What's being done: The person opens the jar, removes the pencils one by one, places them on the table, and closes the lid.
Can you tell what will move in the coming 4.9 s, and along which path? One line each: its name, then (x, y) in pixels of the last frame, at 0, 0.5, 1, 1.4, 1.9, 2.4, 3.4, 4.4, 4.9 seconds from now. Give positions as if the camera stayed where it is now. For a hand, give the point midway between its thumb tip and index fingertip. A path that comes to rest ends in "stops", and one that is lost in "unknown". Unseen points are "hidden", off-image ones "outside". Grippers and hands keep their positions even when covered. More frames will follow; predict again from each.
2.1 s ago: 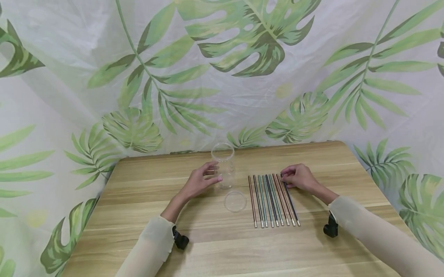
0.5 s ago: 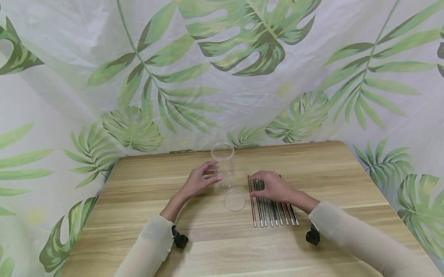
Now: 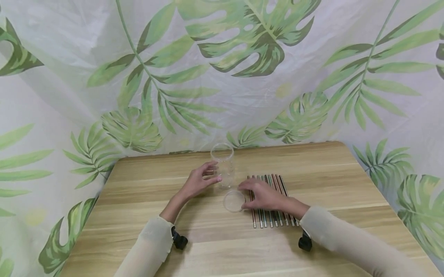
clear round plastic jar lid: (234, 201) (234, 201) (233, 201) (234, 201) (237, 199) (241, 186) (242, 156) (227, 149) (225, 150)
right hand: (232, 197) (228, 201) (226, 202) (228, 200) (233, 196) (238, 186) (237, 159) (222, 151) unknown

